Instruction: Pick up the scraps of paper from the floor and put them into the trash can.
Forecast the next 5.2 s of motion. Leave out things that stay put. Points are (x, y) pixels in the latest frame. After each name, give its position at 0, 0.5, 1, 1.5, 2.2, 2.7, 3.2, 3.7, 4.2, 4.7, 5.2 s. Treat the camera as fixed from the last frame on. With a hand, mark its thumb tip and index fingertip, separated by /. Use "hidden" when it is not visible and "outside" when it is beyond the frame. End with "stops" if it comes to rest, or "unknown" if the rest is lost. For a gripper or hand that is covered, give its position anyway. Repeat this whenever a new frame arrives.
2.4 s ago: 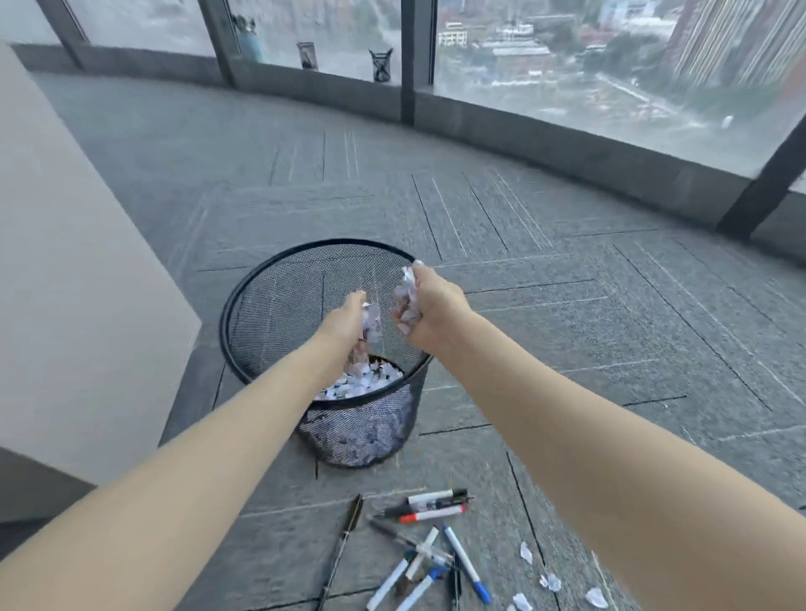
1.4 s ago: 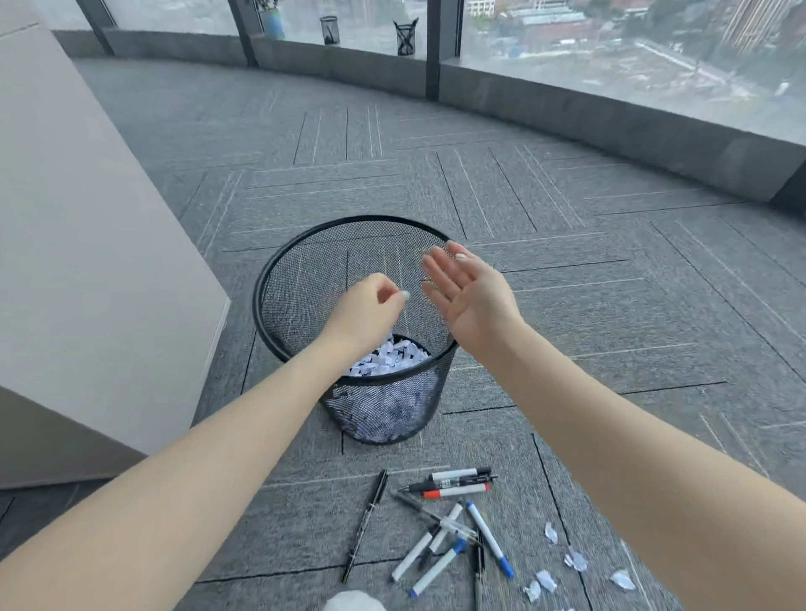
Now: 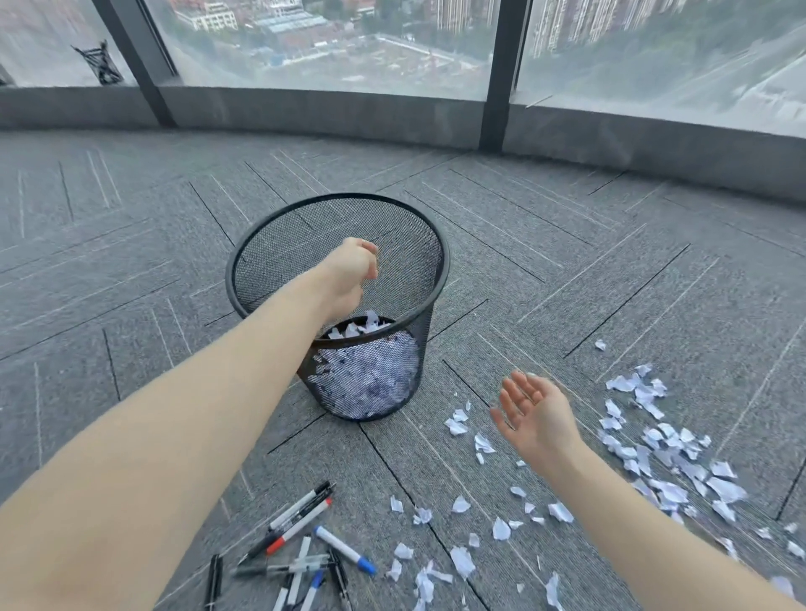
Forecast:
white paper scraps: (661, 447) (661, 447) (652, 439) (641, 442) (604, 459) (611, 473) (570, 474) (567, 491) (561, 507) (569, 510) (554, 521)
left hand: (370, 283)/(385, 262) (537, 369)/(561, 365) (517, 435)/(529, 398) (507, 426)/(534, 398) (497, 437)/(531, 402) (462, 414)/(449, 381) (480, 416)/(487, 397) (493, 437)/(492, 403) (470, 451)/(469, 422) (542, 475)/(541, 435) (548, 567)/(556, 525)
right hand: (520, 376)/(505, 371) (545, 403)/(534, 396) (662, 396)/(644, 374) (625, 376)/(605, 372) (605, 444)/(589, 437) (636, 469)/(625, 452) (599, 452)/(585, 445) (586, 448)/(578, 422) (575, 450)/(567, 430) (615, 459)/(614, 439) (582, 539)/(592, 518)

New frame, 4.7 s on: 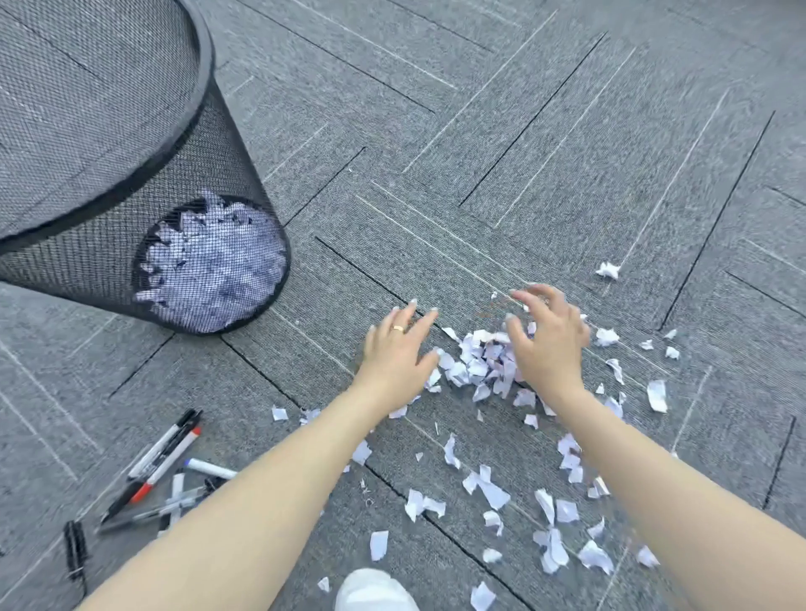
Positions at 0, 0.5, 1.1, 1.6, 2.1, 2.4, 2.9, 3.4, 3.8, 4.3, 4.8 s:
white paper scraps: (479, 363) (468, 373) (497, 342) (289, 37) (188, 125) (406, 409) (406, 409) (406, 409) (406, 409) (406, 409) (518, 418)
left hand: (435, 345)/(433, 302) (450, 427)/(456, 388) (446, 330)/(442, 348) outside (28, 117)/(62, 128) outside/(45, 104) outside/(11, 126) (46, 172)/(35, 102) (30, 127)/(38, 74) (329, 243)/(370, 222) (387, 394)/(409, 342)
right hand: (510, 310)/(511, 288) (482, 393)/(491, 371) (511, 331)/(521, 369) outside (46, 80)/(22, 65) (46, 3)/(18, 35) outside/(41, 39) (207, 155)/(168, 71) (196, 86)/(194, 28) (552, 310)/(540, 280) (611, 304)/(601, 266)

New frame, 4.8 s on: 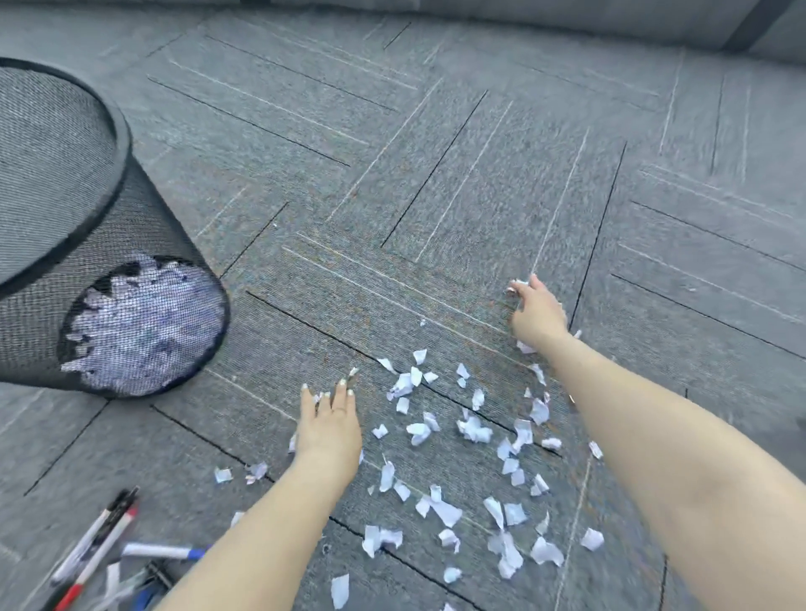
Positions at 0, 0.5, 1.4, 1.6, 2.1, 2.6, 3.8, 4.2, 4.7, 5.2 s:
white paper scraps: (466, 435) (466, 436) (473, 434) (474, 431) (472, 427) (440, 440) (390, 459) (403, 447) (396, 455) (406, 437)
left hand: (332, 434)/(348, 379) (331, 445)/(350, 379) (334, 443)/(350, 380) (335, 444)/(350, 381) (327, 439)/(353, 379) (314, 425)/(333, 385) (319, 443)/(332, 421) (334, 414)/(330, 379) (342, 445)/(360, 426) (405, 460)/(386, 412)
right hand: (525, 315)/(512, 284) (545, 328)/(524, 317) (559, 321)/(553, 324) (518, 359)/(511, 356) (534, 372)/(526, 368) (511, 382)/(511, 366) (335, 412)/(322, 398) (389, 388)/(371, 389) (384, 413)/(367, 413) (404, 448)/(403, 413)

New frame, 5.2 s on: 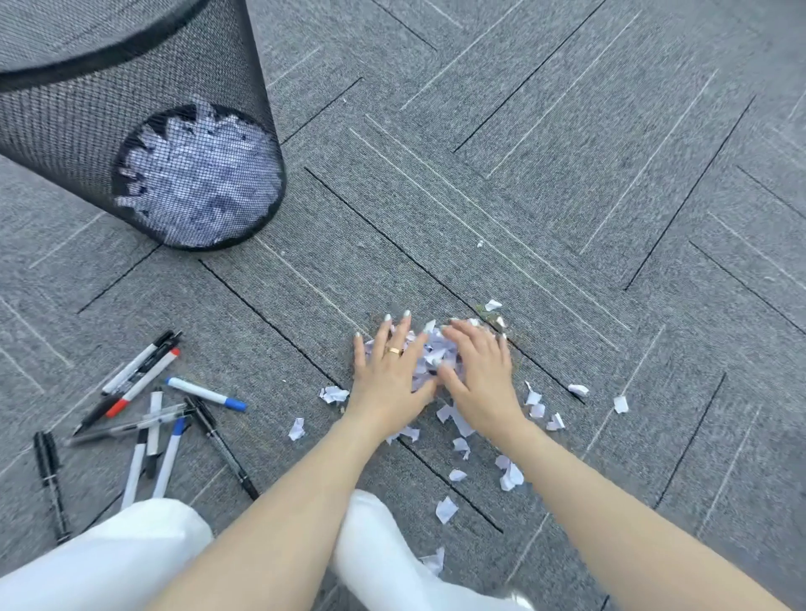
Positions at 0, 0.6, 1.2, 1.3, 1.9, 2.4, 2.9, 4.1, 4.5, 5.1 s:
white paper scraps: (432, 353) (429, 354) (429, 236) (391, 154) outside outside hidden (442, 394) (444, 384) (417, 375)
left hand: (436, 369)/(425, 321) (402, 348)/(416, 334) (395, 207)/(392, 232) (359, 119)/(360, 148) outside outside outside (373, 366)/(377, 303) (434, 432)/(447, 375) (418, 383)/(406, 349)
right hand: (439, 357)/(442, 327) (429, 340)/(438, 342) (448, 214)/(453, 231) (416, 137)/(421, 159) outside outside outside (470, 323)/(494, 289) (453, 378)/(457, 354) (428, 360)/(436, 354)

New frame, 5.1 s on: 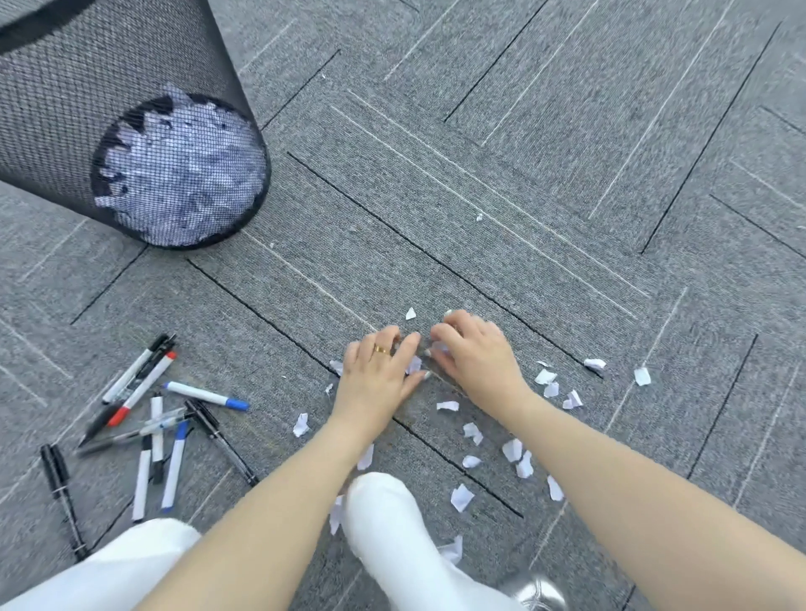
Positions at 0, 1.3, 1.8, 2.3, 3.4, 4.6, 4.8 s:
white paper scraps: (422, 362) hidden outside hidden (513, 421) (488, 418) (501, 428)
right hand: (432, 345)/(440, 338) outside outside outside (478, 218)/(484, 208) (476, 359)/(473, 349) (474, 369)/(473, 366)

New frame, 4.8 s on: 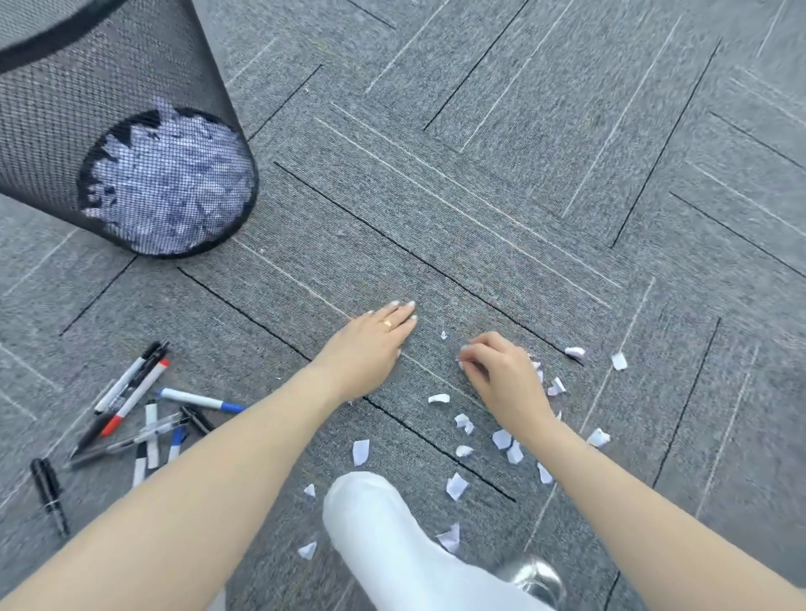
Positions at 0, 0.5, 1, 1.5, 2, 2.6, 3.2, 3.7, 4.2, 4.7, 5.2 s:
white paper scraps: (491, 416) (512, 411) (493, 393) (484, 397) (455, 403) (444, 402) (421, 391) (478, 379) (467, 323) outside (37, 150)
left hand: (397, 339)/(419, 304) (373, 345)/(371, 311) (373, 369)/(371, 329) (339, 386)/(318, 336) (401, 368)/(389, 317) (381, 435)/(366, 352) (411, 413)/(404, 364) (411, 392)/(400, 384) (385, 315)/(381, 336) outside outside
right hand: (463, 362)/(461, 359) (569, 363)/(579, 343) (525, 391)/(518, 370) (508, 399)/(524, 364) (471, 355)/(476, 319) (432, 449)/(455, 376) (415, 387)/(421, 368) (482, 333)/(482, 362) (458, 292)/(458, 313) outside outside

